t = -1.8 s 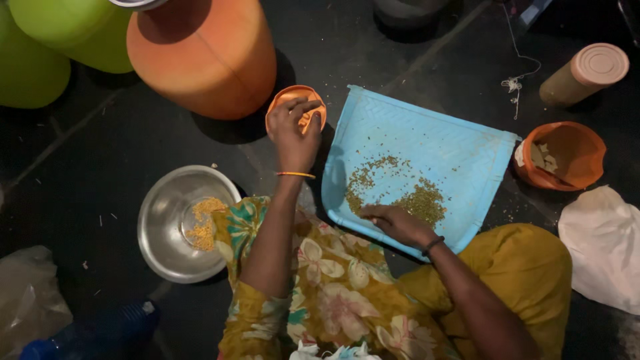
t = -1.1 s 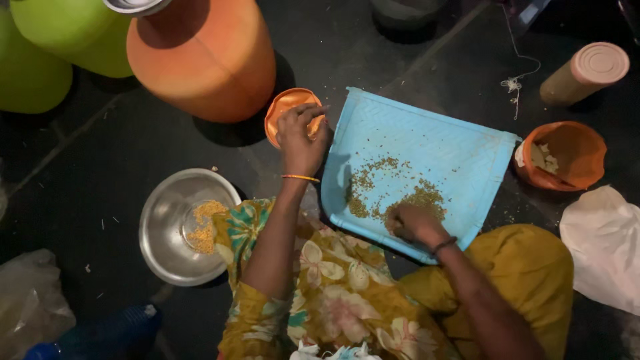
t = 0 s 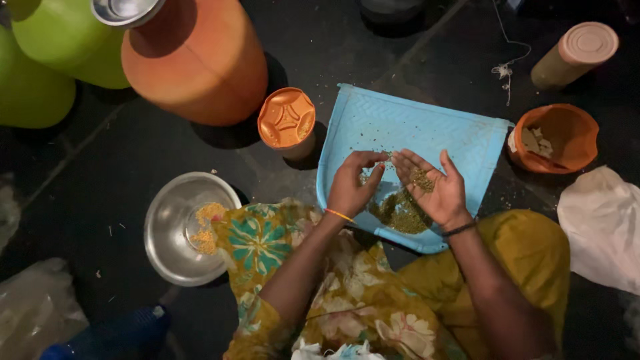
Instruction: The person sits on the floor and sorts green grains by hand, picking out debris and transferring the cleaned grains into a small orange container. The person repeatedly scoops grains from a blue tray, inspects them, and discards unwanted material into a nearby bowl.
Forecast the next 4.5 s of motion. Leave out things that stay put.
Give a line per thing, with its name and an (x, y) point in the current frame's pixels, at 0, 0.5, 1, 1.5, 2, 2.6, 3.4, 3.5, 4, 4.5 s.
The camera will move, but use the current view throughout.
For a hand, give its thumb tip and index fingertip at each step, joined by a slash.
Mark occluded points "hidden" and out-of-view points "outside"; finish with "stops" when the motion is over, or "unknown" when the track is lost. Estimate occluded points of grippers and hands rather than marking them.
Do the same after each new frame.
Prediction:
left hand: (383, 166)/(384, 157) (405, 180)/(406, 172) (407, 190)/(405, 182) (405, 185)/(398, 175) (397, 173)/(391, 166) (381, 161)/(387, 164) (387, 170)/(388, 175) (386, 169)/(389, 176) stops
right hand: (446, 153)/(407, 156) (470, 148)/(410, 143) (459, 153)/(400, 150) (454, 154)/(398, 152) (446, 154)/(400, 153) (419, 173)/(409, 167) (394, 181)/(391, 168) (396, 179)/(393, 170) (402, 174)/(404, 172) (553, 146)/(550, 163)

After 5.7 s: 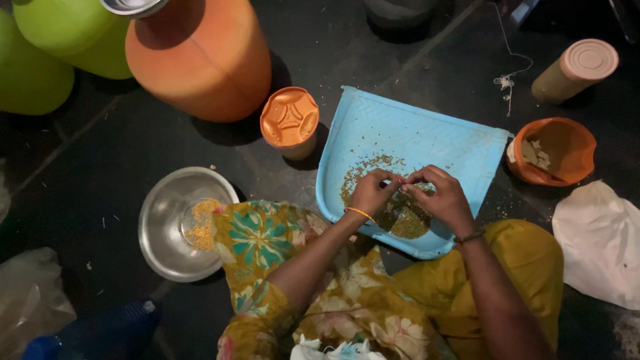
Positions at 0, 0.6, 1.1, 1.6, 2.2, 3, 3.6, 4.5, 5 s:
left hand: (399, 180)/(399, 181) (399, 180)/(399, 177) (402, 184)/(399, 179) (403, 183)/(397, 180) (292, 109)/(284, 108) (320, 127)/(317, 120) (340, 131)/(342, 126) (385, 163)/(386, 157) (397, 170)/(398, 166)
right hand: (404, 189)/(410, 182) (407, 185)/(411, 182) (410, 185)/(412, 182) (408, 184)/(409, 179) (409, 185)/(405, 181) (385, 213)/(375, 204) (399, 215)/(401, 207) (419, 170)/(403, 167) (438, 157)/(411, 159)

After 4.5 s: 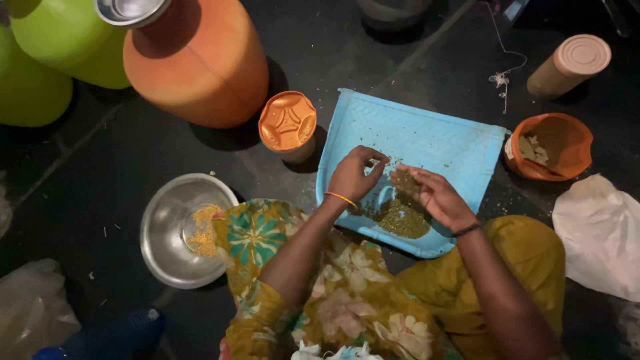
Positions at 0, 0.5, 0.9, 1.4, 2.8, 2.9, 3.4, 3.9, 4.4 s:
handful of green grains: (405, 183) (411, 178) (411, 182) (406, 182) (405, 197) (405, 197) (404, 198) (406, 198) (407, 191)
left hand: (383, 166)/(384, 160) (395, 173)/(396, 169) (400, 180)/(399, 174) (398, 178)/(395, 173) (401, 182)/(402, 169) (401, 182)/(403, 170) (400, 180)/(403, 170) (401, 178)/(405, 169) (398, 174)/(402, 168)
right hand: (417, 172)/(401, 169) (436, 159)/(409, 162) (432, 162)/(404, 164) (417, 173)/(400, 165) (406, 182)/(392, 184) (406, 182)/(393, 182) (405, 184)/(393, 181) (406, 186)/(397, 185) (414, 176)/(401, 176)

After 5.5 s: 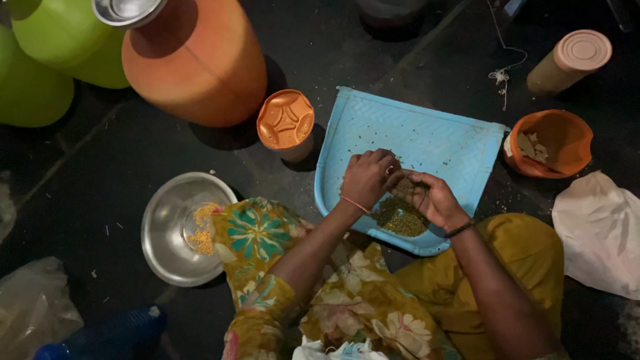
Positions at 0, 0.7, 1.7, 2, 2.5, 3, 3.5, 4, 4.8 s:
left hand: (400, 175)/(394, 169) (391, 179)/(396, 174) (394, 178)/(403, 167) (395, 178)/(404, 166) (395, 176)/(402, 165) (398, 178)/(406, 166) (398, 178)/(407, 169) (392, 178)/(398, 169) (393, 183)/(397, 178)
right hand: (415, 171)/(398, 172) (417, 171)/(401, 177) (427, 160)/(410, 170) (427, 160)/(405, 173) (431, 158)/(406, 172) (432, 157)/(401, 171) (429, 155)/(402, 173) (417, 169)/(404, 172) (409, 176)/(402, 180)

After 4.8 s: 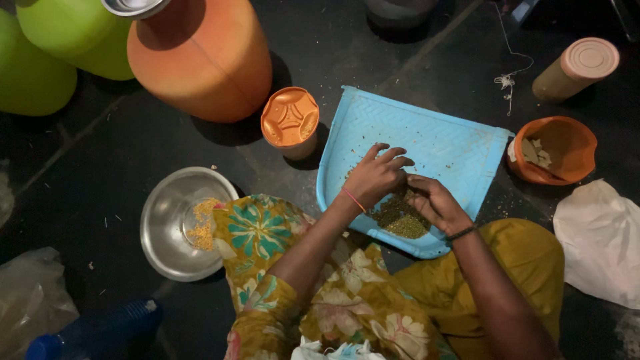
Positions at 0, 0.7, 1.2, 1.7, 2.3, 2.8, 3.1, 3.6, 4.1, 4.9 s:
left hand: (398, 183)/(401, 178) (378, 136)/(376, 131) (295, 104)/(291, 96) (290, 103)/(280, 94) (287, 103)/(273, 95) (283, 102)/(270, 96) (280, 104)/(269, 97) (282, 107)/(270, 96) (326, 113)/(324, 105) (393, 175)/(387, 164)
right hand: (412, 176)/(406, 181) (401, 187)/(395, 188) (406, 182)/(401, 187) (410, 180)/(398, 183) (405, 182)/(403, 186) (405, 181)/(407, 187) (406, 181)/(405, 187) (404, 182)/(401, 187) (412, 179)/(403, 174) (419, 166)/(414, 159)

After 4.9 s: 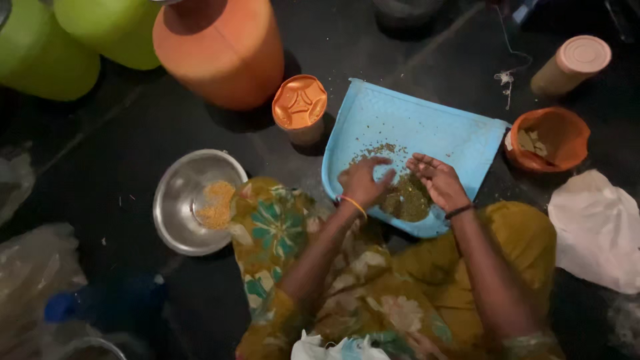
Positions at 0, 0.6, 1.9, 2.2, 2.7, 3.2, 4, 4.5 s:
handful of green grains: hidden (434, 135) (421, 168) (438, 156) (440, 164) (446, 159) (431, 179) (435, 183)
left hand: (394, 173)/(388, 162) (368, 193)/(345, 158) (401, 131)/(403, 123) (384, 132)/(393, 128) (408, 148)/(417, 152) (405, 143)/(417, 146) (409, 171)/(415, 180) (415, 178)/(418, 181)
right hand: (420, 164)/(415, 157) (438, 120)/(428, 117) (435, 150)/(413, 147) (474, 133)/(431, 131) (443, 152)/(428, 137) (483, 135)/(434, 131) (453, 154)/(413, 156) (456, 158)/(417, 161)

